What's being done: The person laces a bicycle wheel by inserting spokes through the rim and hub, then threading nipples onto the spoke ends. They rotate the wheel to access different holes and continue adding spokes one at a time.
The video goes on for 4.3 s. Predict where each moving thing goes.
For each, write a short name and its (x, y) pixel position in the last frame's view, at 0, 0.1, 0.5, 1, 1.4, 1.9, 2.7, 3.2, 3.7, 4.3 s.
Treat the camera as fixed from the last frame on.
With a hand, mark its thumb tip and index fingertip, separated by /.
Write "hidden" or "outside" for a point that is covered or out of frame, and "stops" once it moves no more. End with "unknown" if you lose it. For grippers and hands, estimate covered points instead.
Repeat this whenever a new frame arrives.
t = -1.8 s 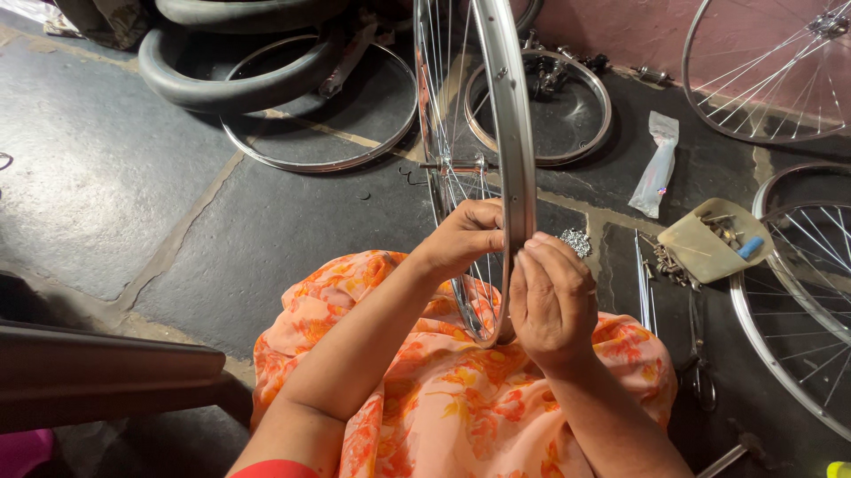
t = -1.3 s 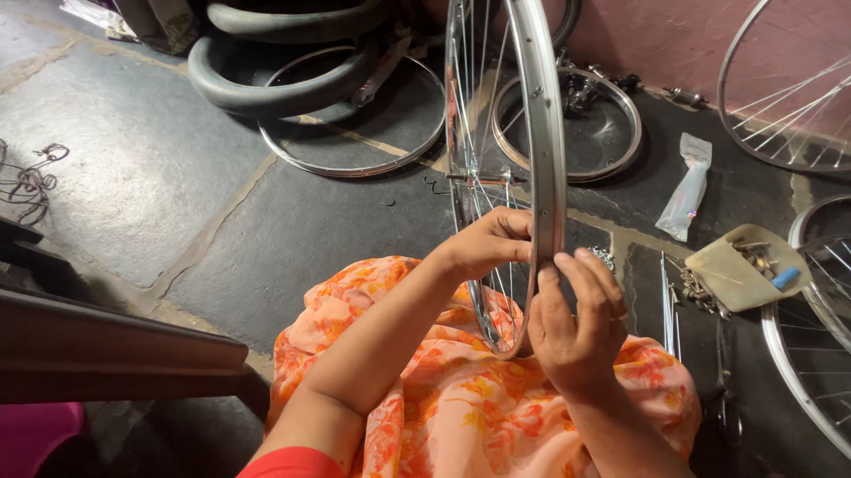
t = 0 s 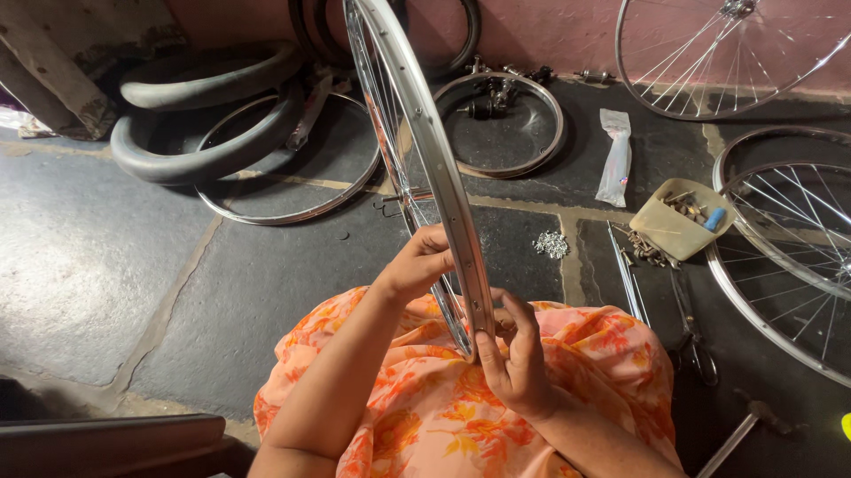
partly laced silver bicycle wheel: (423, 186) (423, 186) (422, 187) (426, 184) (424, 187) (423, 189) (427, 187) (422, 182) (427, 184) (401, 174)
left hand: (463, 256)/(473, 262) (464, 254)/(474, 264) (467, 258)/(476, 262) (470, 253)/(481, 262) (468, 257)/(478, 259) (468, 251)/(481, 255) (478, 302)/(483, 294) (473, 298)/(478, 291) (462, 271)/(465, 257) (410, 216)/(336, 139)
right hand: (480, 336)/(502, 295) (482, 336)/(502, 295) (487, 334)/(505, 297) (487, 335)/(506, 296) (486, 335)/(505, 297) (488, 311)/(482, 303) (487, 315)/(483, 313) (488, 313)/(490, 301) (482, 320)/(514, 277) (408, 354)/(404, 325)

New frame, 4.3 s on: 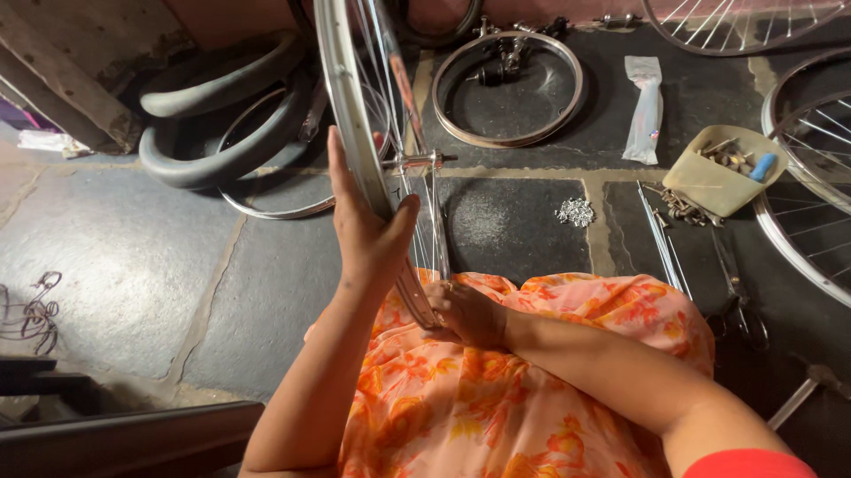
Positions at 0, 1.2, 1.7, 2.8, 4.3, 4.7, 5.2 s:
partly laced silver bicycle wheel: (399, 157) (451, 150) (435, 147) (421, 139) (436, 131) (446, 129) (450, 128)
thin metal spoke: hidden hidden hidden (712, 130) (513, 156) (520, 159) (525, 160)
left hand: (409, 200)/(321, 129) (395, 269)/(391, 228) (367, 270)/(358, 218) (344, 236)/(327, 182) (342, 229)/(325, 172) (348, 223)/(334, 168) (352, 224)/(337, 167)
right hand: (428, 336)/(421, 309) (664, 281)/(685, 276) (692, 260)/(705, 271) (689, 186)/(688, 175) (610, 157)/(588, 161) (617, 158)/(595, 163) (620, 159)/(599, 163)

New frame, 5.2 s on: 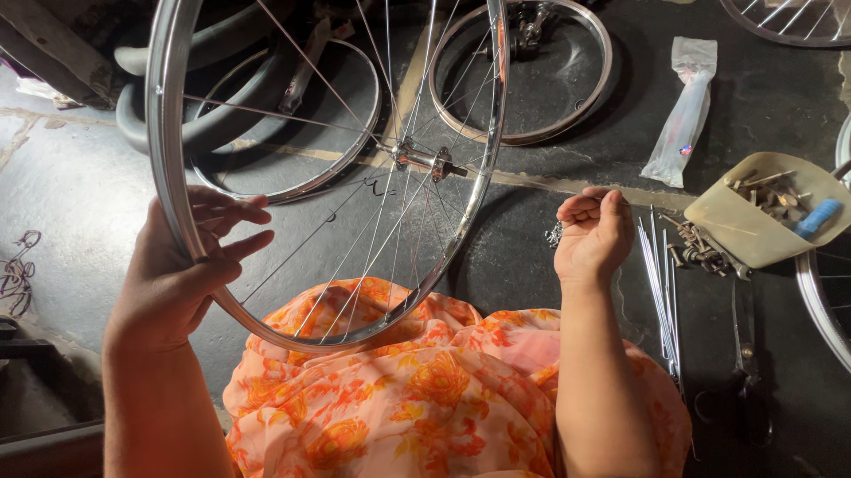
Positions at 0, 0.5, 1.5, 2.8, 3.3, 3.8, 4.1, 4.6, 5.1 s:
partly laced silver bicycle wheel: (382, 149) (387, 150) (395, 158) (382, 155) (379, 152) (357, 154) (366, 160) (362, 159) (346, 141)
thin metal spoke: (503, 178) (463, 169) (362, 159) hidden hidden hidden hidden hidden hidden
left hand: (233, 270)/(216, 197) (240, 273)/(226, 203) (334, 164)/(351, 166) (306, 58)/(283, 56) (280, 104)/(305, 89) (175, 249)/(236, 211) (299, 320)/(278, 268) (275, 330)/(285, 276) (268, 307)/(255, 287)
right hand: (621, 193)/(594, 194) (564, 190)/(547, 189) (439, 178)/(462, 154) (438, 180)/(449, 156) (435, 178)/(445, 154) (434, 172)/(425, 166) (433, 180)/(425, 174) (434, 183)/(420, 169) (580, 247)/(580, 237)

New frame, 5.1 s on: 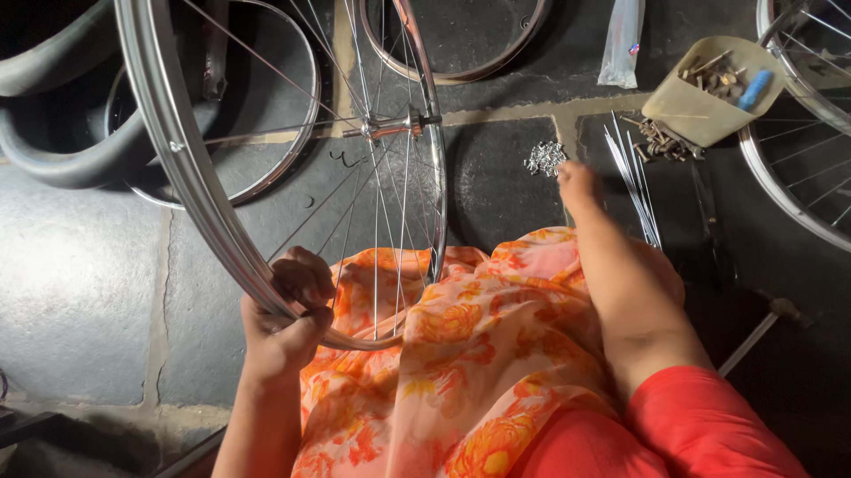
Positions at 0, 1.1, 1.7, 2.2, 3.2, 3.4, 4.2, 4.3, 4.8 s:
partly laced silver bicycle wheel: (346, 129) (442, 106) (420, 141) (416, 131) (389, 141) (396, 143) (389, 156) (390, 158) (335, 177)
left hand: (323, 313)/(308, 299) (484, 210)/(480, 193) (492, 214)/(516, 200) (521, 203)/(525, 205) (497, 221)/(497, 212) (502, 215)/(513, 218) (335, 256)/(325, 197) (321, 265)/(316, 210) (206, 416)/(162, 373)
right hand: (556, 167)/(553, 157) (522, 247)/(523, 247) (514, 313)/(513, 304) (509, 323)/(510, 313) (490, 333)/(489, 326) (494, 329)/(493, 322) (381, 362)/(379, 352) (424, 289)/(422, 284) (501, 190)/(500, 184)

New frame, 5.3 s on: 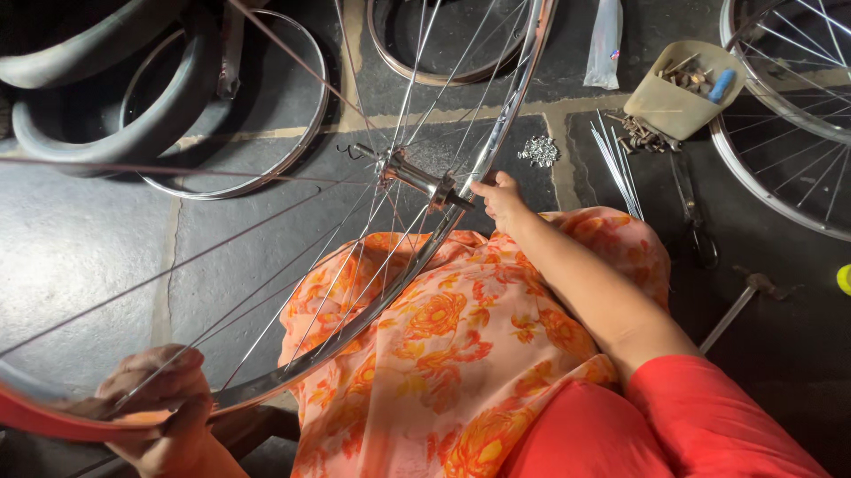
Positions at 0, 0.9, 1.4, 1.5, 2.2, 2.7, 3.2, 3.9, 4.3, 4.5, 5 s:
partly laced silver bicycle wheel: (366, 170) (360, 172) (362, 176) (363, 176) (372, 178) (374, 178) (361, 180) (345, 172) (340, 169) (332, 167) (328, 162)
left hand: (202, 403)/(183, 389) (168, 377)/(154, 385) (163, 379)/(154, 388) (164, 379)/(155, 387) (164, 373)/(157, 380) (160, 371)/(157, 378) (151, 366)/(150, 375) (148, 363)/(151, 372) (150, 349)/(153, 361) (155, 336)/(157, 350) (180, 323)/(176, 339)
right hand: (470, 185)/(481, 182) (479, 185)/(482, 172) (498, 126)/(505, 122) (501, 127)/(508, 122) (518, 107)/(526, 95) (521, 110)/(531, 99) (536, 78)/(540, 63) (527, 68)/(531, 56) (535, 52)/(536, 28) (538, 8)/outside outside

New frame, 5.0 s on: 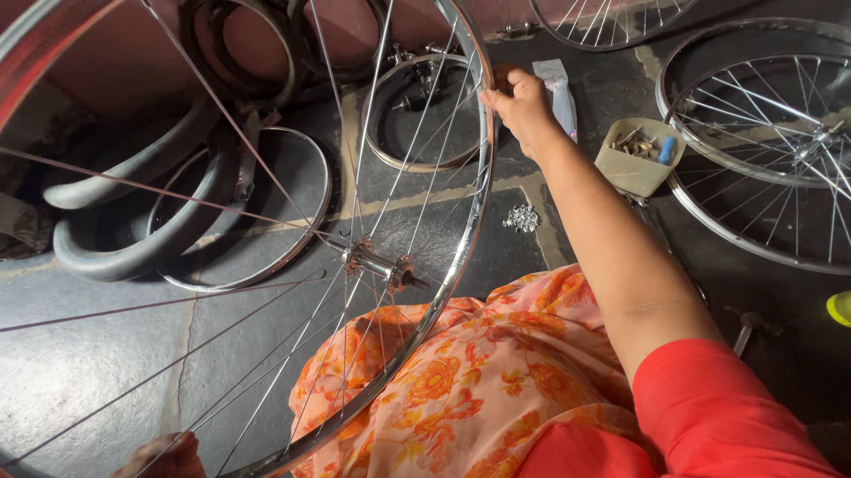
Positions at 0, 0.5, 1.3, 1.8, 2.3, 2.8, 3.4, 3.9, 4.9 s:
partly laced silver bicycle wheel: (332, 246) (332, 244) (339, 250) (344, 253) (337, 222) (376, 203) (396, 194) (430, 170) (444, 170)
left hand: (192, 414)/(188, 432) (203, 411)/(195, 432) (205, 417)/(193, 440) (192, 430)/(188, 425) (243, 435)/(223, 390) (313, 301)/(303, 243) (334, 273)/(331, 228) (447, 190)/(434, 165) (516, 203)/(519, 203)
right hand: (482, 97)/(486, 91) (482, 64)/(479, 44) (482, 67)/(494, 51) (485, 67)/(487, 47) (517, 192)/(521, 198) (522, 242)/(519, 237) (503, 254)/(504, 254) (479, 296)/(482, 293) (510, 314)/(507, 308)

